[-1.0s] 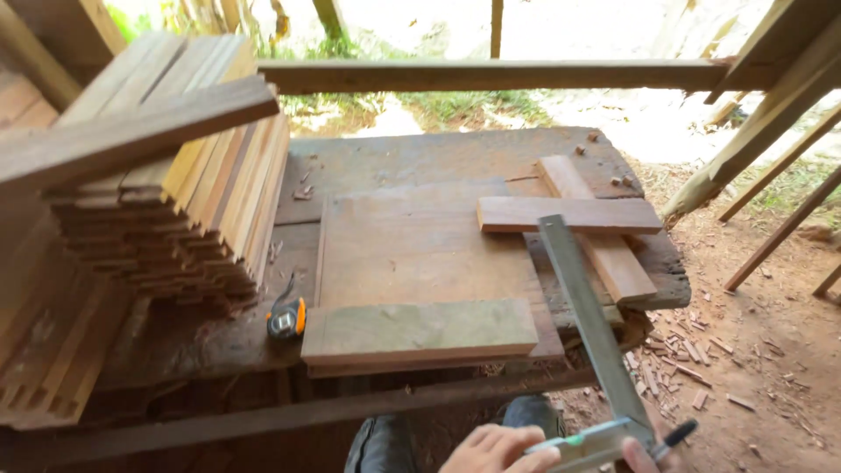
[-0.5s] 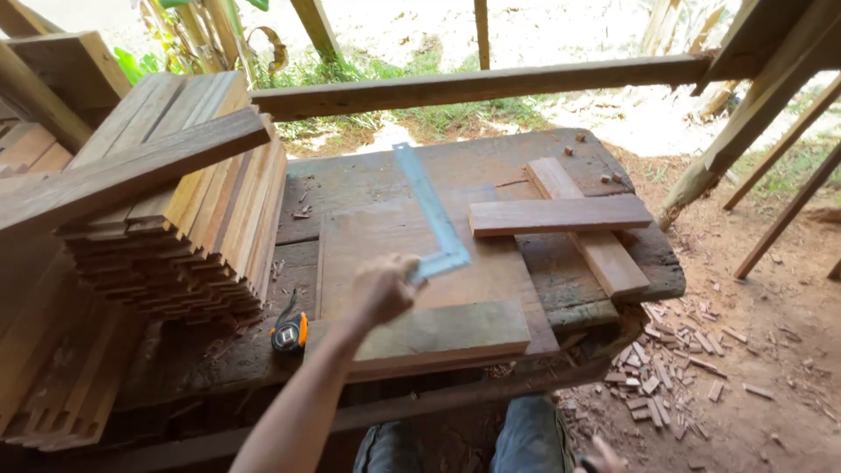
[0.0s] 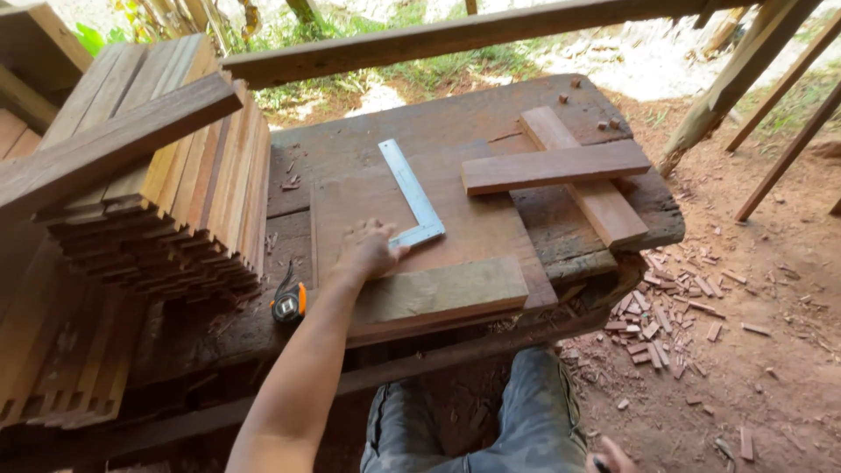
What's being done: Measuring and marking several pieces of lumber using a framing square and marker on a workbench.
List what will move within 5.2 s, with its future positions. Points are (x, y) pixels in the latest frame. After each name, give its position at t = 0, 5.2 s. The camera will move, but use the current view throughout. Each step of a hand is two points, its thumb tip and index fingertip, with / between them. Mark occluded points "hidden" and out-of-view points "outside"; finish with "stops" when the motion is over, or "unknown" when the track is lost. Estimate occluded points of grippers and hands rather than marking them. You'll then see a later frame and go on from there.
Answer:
metal try square: (423, 210) (440, 254)
reddish wooden plank: (555, 167) (559, 204)
left hand: (407, 247)/(393, 225) (512, 238)/(488, 201)

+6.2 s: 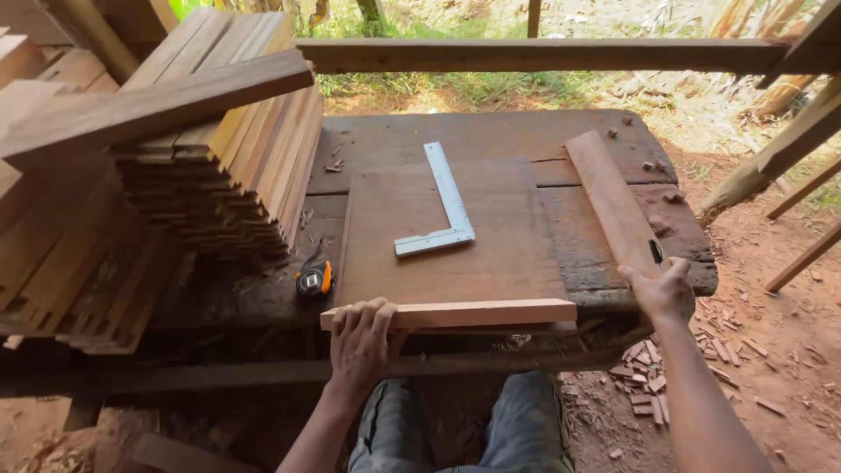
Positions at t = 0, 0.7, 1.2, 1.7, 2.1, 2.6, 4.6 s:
pen with black cap: (656, 252) (802, 328) (670, 261) (604, 285) (569, 324) (577, 317) hidden
reddish wooden plank: (449, 315) (458, 308) (463, 306) (459, 304) (455, 299) (474, 297) (441, 291)
reddish wooden plank: (618, 213) (657, 256) (513, 256) (456, 284) (452, 277) (467, 280) (442, 271)
brown wooden plank: (158, 108) (158, 108) (158, 108) (158, 108) (158, 108) (158, 108) (340, 124)
left hand: (404, 329)/(393, 304) (409, 309)/(403, 282) (381, 313)/(324, 272) (378, 313)/(330, 281) (379, 308)/(340, 284) (389, 312)/(342, 284) (129, 137)/(158, 130)
right hand: (623, 267)/(672, 265) (753, 301)/(756, 316) (634, 258)/(637, 254) (582, 279)/(572, 265) (554, 324)/(585, 287) (564, 317)/(571, 305) (664, 362)/(647, 325)

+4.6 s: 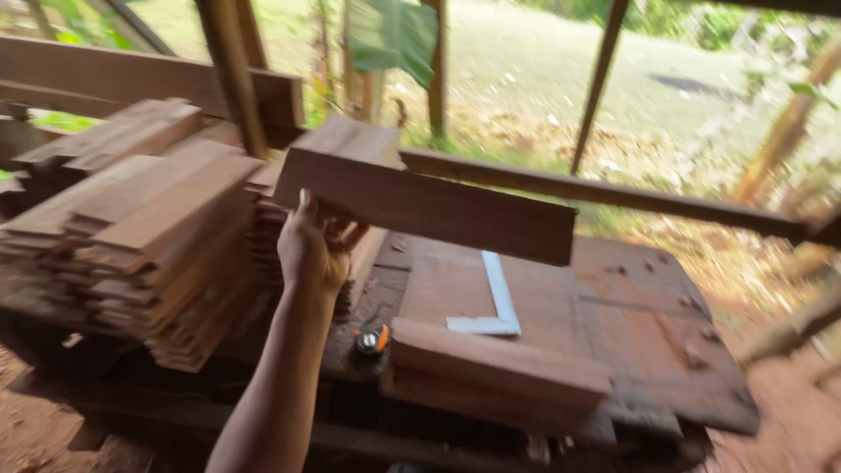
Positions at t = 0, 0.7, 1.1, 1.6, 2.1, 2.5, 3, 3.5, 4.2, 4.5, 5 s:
pen with black cap: hidden (621, 466) (617, 426) (599, 405) (598, 410) (604, 423) (604, 419) (599, 411) (605, 407) (603, 411) (607, 416)
brown wooden plank: (426, 206) (494, 399) (485, 392) (485, 376) (482, 374) (500, 386) (508, 380) (486, 375) (477, 378) (481, 377) (495, 376)
left hand: (304, 193)/(316, 191) (402, 380)/(399, 371) (399, 390)/(399, 377) (404, 384)/(385, 356) (400, 383)/(382, 353) (402, 382)/(387, 357) (400, 377)/(384, 357) (397, 377)/(381, 358) (393, 382)/(375, 364) (426, 378)/(402, 363) (478, 367)/(487, 334)
right hand: (712, 463)/(692, 425) (600, 461)/(613, 411) (602, 418)/(588, 428) (579, 396)/(613, 388) (581, 405)/(611, 399) (587, 422)/(612, 409) (584, 411)/(609, 408) (578, 408)/(596, 404) (581, 407)/(605, 390) (582, 408)/(607, 386) (586, 414)/(597, 406)

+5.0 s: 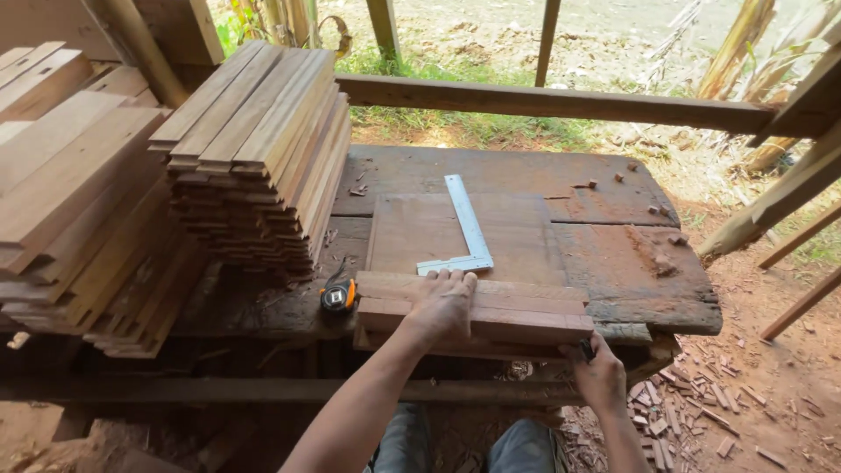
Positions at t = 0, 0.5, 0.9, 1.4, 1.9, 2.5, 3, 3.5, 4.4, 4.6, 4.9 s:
pen with black cap: (586, 349) (662, 371) (624, 353) (532, 277) (528, 279) (519, 263) (518, 264) (508, 264) (510, 281) (533, 274) (481, 220)
brown wooden plank: (474, 322) (458, 312) stops
left hand: (458, 319)/(465, 283) (474, 335)/(468, 291) (467, 346)/(448, 258) (451, 297)/(440, 279) (450, 296)/(439, 278) (452, 300)/(439, 278) (452, 300)/(438, 278) (450, 299)/(437, 278) (442, 295)/(436, 276) stops
right hand: (566, 350)/(576, 341) (643, 345)/(625, 344) (593, 344)/(588, 327) (498, 278)/(504, 290) (495, 278)/(503, 286) (487, 264)/(491, 276) (488, 265)/(494, 274) (473, 268)/(477, 277) (477, 282)/(480, 296) (499, 279)/(500, 288) (484, 237)/(497, 231)

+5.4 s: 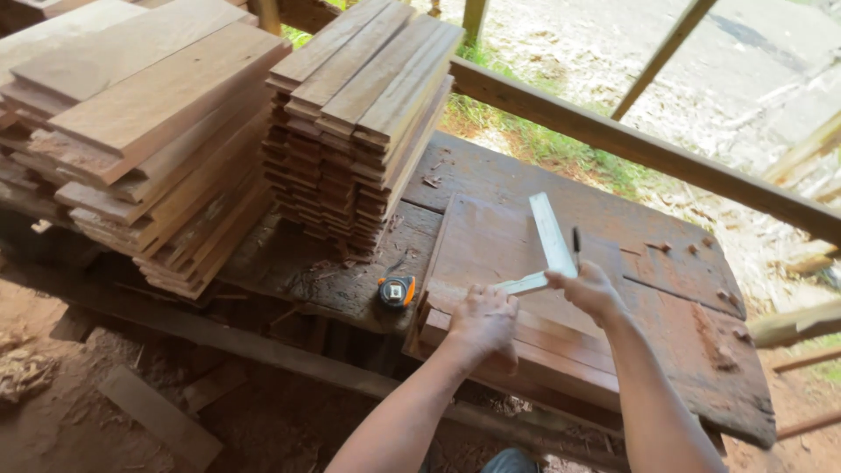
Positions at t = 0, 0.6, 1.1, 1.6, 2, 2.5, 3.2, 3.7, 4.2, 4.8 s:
metal try square: (557, 252) (737, 420) (620, 362) (617, 359) (620, 360) (622, 362) (628, 368) stops
pen with black cap: (576, 247) outside (637, 419) (632, 423) (638, 424) (640, 427) outside (681, 394) (665, 398) (688, 400)
left hand: (509, 326)/(507, 316) (504, 381)/(477, 310) (630, 419)/(616, 324) (591, 419)/(622, 348) (596, 424)/(623, 348) (590, 420)/(622, 350) (603, 419)/(627, 355) (598, 413)/(622, 356) (590, 420)/(613, 360) (601, 429)/(615, 360)
right hand: (548, 274)/(558, 285) outside (612, 411)/(601, 397) (612, 412)/(599, 394) (618, 415)/(600, 395) (622, 416)/(603, 396) outside (682, 387)/(672, 379) (659, 392)/(653, 409) (680, 402)/(664, 413)

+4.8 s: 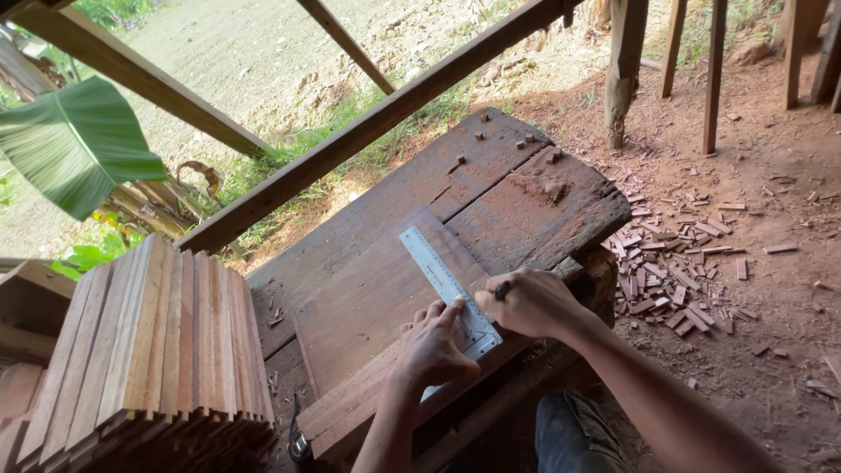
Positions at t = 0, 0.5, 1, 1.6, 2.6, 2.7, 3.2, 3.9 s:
metal try square: (465, 310) (464, 306) (474, 300) stops
pen with black cap: (499, 292) (519, 339) (530, 337) (531, 337) (562, 335) (583, 322) (503, 282) (492, 281)
left hand: (483, 373)/(461, 304) (475, 368)/(460, 299) (489, 361)/(469, 295) (490, 362)/(472, 293) (488, 362)/(472, 292) (487, 363)/(474, 294) (499, 359)/(474, 296) (497, 359)/(470, 294)
right hand: (493, 302)/(500, 315) (493, 341)/(493, 352) (504, 338)/(492, 330) (504, 337)/(491, 330) (546, 322)/(527, 322) (584, 296)/(552, 299) (488, 276)/(489, 283) (479, 275)/(487, 287)

